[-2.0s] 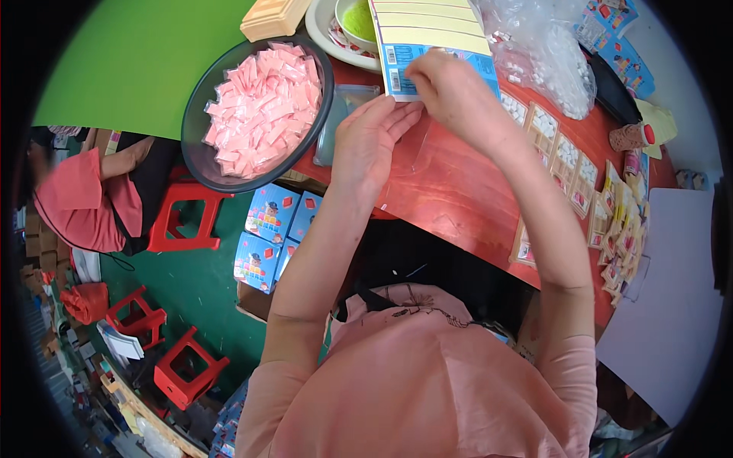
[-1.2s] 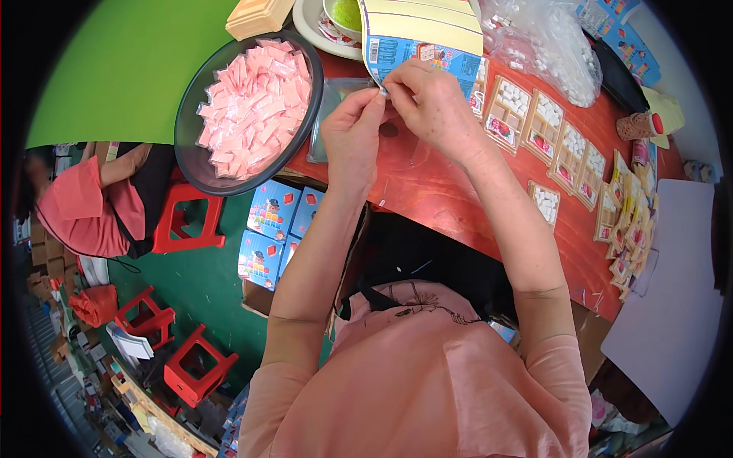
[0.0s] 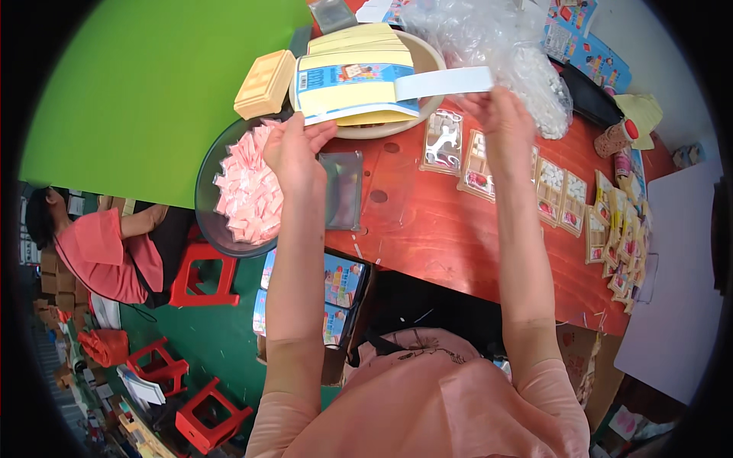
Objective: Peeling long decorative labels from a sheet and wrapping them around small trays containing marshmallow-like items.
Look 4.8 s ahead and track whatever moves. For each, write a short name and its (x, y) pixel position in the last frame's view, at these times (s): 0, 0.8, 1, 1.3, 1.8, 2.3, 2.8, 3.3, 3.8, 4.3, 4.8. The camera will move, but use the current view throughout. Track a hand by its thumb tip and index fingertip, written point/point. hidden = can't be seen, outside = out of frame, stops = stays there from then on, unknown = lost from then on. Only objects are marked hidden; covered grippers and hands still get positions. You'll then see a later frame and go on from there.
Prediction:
yellow label backing sheet: (353, 76) (351, 91) stops
long blue label: (443, 82) (484, 245) (478, 237) (484, 253) (451, 257) (474, 284) (521, 261) (520, 259) (509, 271) (520, 263) (517, 260)
long blue label: (349, 74) (355, 115) stops
small marshmallow tray: (525, 251) (525, 251) (525, 251) (525, 251) (525, 251) (525, 251) (525, 251) (525, 251) (517, 272) (522, 263) (518, 257)
left hand: (297, 109)/(304, 114) (465, 258)/(462, 227) (451, 253)/(457, 232) (476, 255)/(486, 245) (423, 264)/(429, 265) (444, 284)/(441, 283) (499, 261)/(486, 244) (495, 259)/(486, 242) (481, 295)/(468, 303) (498, 270)/(489, 264) (507, 251)/(494, 245)
right hand: (495, 85)/(481, 83) (485, 274)/(495, 271) (481, 298)/(491, 290) (497, 278)/(501, 267) (483, 279)/(489, 263) (513, 294)/(527, 275) (554, 267)/(548, 263) (548, 268)/(539, 256) (527, 302)/(515, 281) (543, 281)/(533, 265) (538, 277)/(530, 264)

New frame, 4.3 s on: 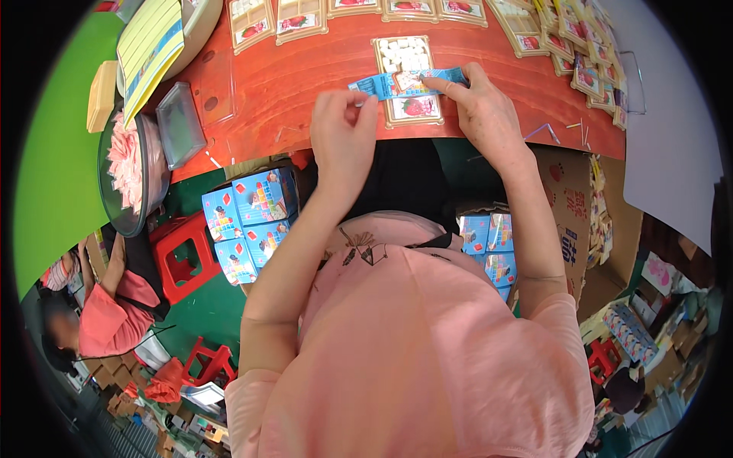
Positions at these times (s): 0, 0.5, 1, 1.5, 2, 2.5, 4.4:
long blue label: (407, 84) (412, 83) (408, 82) (413, 87) (411, 90) (408, 91) (421, 81)
small marshmallow tray: (408, 81) (408, 78) (417, 77) (419, 76) (420, 77) (418, 77) (425, 77)
left hand: (375, 102)/(362, 102) (394, 79)/(375, 80) (390, 69)/(374, 67) (384, 60)/(381, 54) (394, 63)/(389, 53) (399, 61)/(387, 47) (404, 90)/(393, 81)
right hand: (461, 96)/(431, 80) (452, 95)/(428, 81) (448, 94)/(429, 79) (456, 96)/(449, 73) (446, 66)/(460, 51) (449, 80)/(454, 58) (471, 98)/(470, 84)

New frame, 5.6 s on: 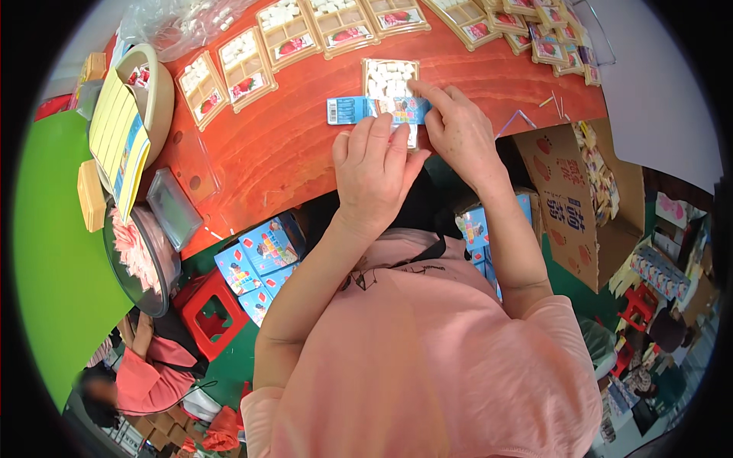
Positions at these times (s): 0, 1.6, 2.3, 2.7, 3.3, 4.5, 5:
long blue label: (384, 110) (400, 131) (401, 162) (405, 183) (419, 204) (422, 244) (407, 244)
small marshmallow tray: (391, 100) (404, 128) (415, 156) (400, 167) (426, 180) (441, 271) (428, 277)
left hand: (414, 152)/(401, 125) (395, 107)/(370, 85) (395, 181)/(395, 177) (391, 188)/(399, 178) (420, 207)/(419, 183) (422, 265)/(423, 246) (398, 265)/(407, 248)
right hand: (437, 111)/(418, 85) (437, 138)/(419, 111) (447, 164)/(426, 137) (461, 179)/(465, 147) (451, 190)/(442, 179) (447, 268)/(443, 244) (433, 269)/(423, 239)

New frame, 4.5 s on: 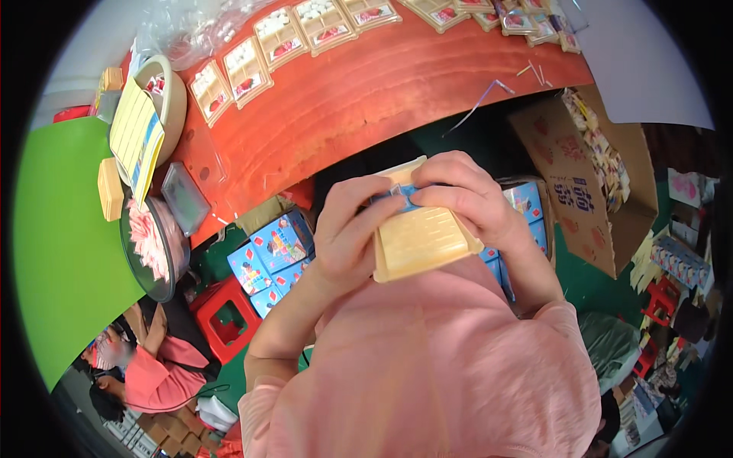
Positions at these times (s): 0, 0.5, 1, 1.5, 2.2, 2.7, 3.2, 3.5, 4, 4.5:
yellow label backing sheet: (135, 137) (135, 137) (135, 137) (135, 137) (135, 137) (143, 136) (152, 145) (170, 138) (152, 156) (150, 152)
long blue label: (396, 197) (380, 196) (401, 136) (416, 92) hidden hidden hidden hidden hidden hidden
long blue label: (148, 157) (148, 157) (148, 157) (148, 157) (148, 157) (152, 151) (169, 159) (185, 144) (164, 172) (164, 152)
small marshmallow tray: (418, 223) (405, 228) (409, 197) (396, 68) outside outside hidden hidden hidden hidden
left hand: (402, 222)/(394, 195) (377, 224)/(377, 196) (396, 195)/(394, 169) (406, 83)/(397, 61) (310, 58)/(300, 49) (132, 131)/(127, 138) (193, 169)/(175, 161) (174, 204)/(174, 204) (170, 194)/(173, 184) (169, 194)/(170, 185)
right hand: (426, 223)/(417, 195) (412, 224)/(393, 187) (416, 193)/(409, 171) (403, 118)/(430, 47) outside outside (193, 124)/(195, 104) (200, 110)/(199, 93) (169, 162)/(164, 157) (166, 189)/(166, 184)

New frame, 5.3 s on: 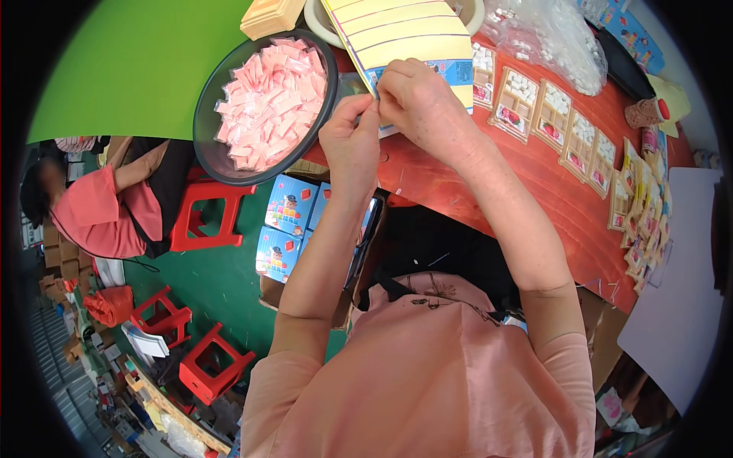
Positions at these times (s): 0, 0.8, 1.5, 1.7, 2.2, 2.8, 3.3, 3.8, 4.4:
yellow label backing sheet: (403, 44) (414, 35) (414, 33) (418, 35) (417, 37) (418, 38) (402, 20) (370, 12) (370, 12)
long blue label: (432, 70) (445, 66) (444, 64) (435, 64) (442, 64) (440, 64) (512, 49) (621, 221) (608, 253)
small marshmallow tray: (482, 76) (482, 76) (482, 76) (482, 76) (482, 76) (482, 76) (482, 76) (482, 76) (457, 97)
left hand: (372, 102)/(377, 97) (387, 92)/(388, 90) (385, 92)/(385, 89) (383, 94)/(387, 93) (383, 95)/(384, 93) (381, 92)/(383, 90) (331, 37)/(343, 36) (407, 62)/(408, 41) (484, 90)/(478, 69)
right hand: (385, 95)/(390, 90) (403, 91)/(404, 84) (399, 84)/(402, 80) (398, 88)/(400, 85) (397, 87)/(400, 84) (394, 88)/(403, 85) (547, 80)/(543, 78) (635, 250)/(635, 249) (617, 283)/(617, 284)

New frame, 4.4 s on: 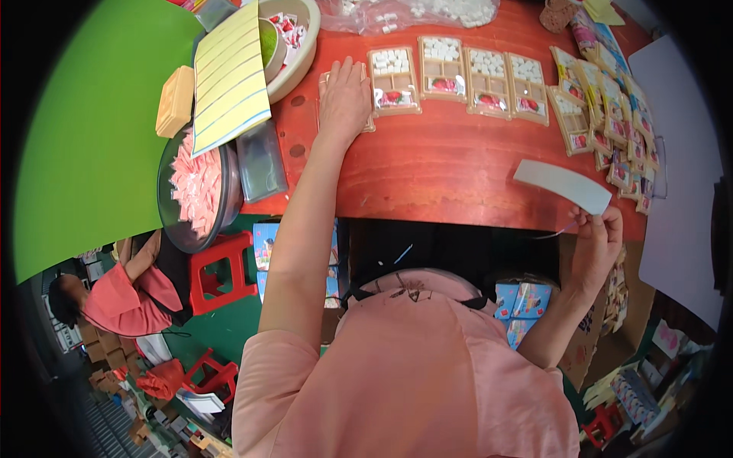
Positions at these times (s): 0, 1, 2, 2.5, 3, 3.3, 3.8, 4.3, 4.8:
long blue label: (562, 184) (618, 240) (473, 215) (469, 170) (467, 184) (452, 216) (464, 256) (490, 261) (534, 303)
small marshmallow tray: (347, 101) (475, 172) (475, 172) (475, 172) (476, 186) (465, 216) (490, 247) (532, 266) (536, 344)
left hand: (367, 80)/(356, 64) (477, 156)/(473, 117) (441, 209)/(437, 202) (438, 163)/(416, 148) (440, 186)/(414, 162) (431, 230)/(423, 225) (470, 263)/(475, 245) (504, 275)/(499, 255) (519, 306)/(528, 289)
right hand: (596, 213)/(596, 214) (615, 267)/(621, 268) (516, 220)/(529, 200) (509, 179)/(501, 171) (503, 203)/(486, 185) (492, 235)/(474, 215) (498, 248)/(500, 238) (516, 282)/(521, 253) (531, 328)/(547, 317)

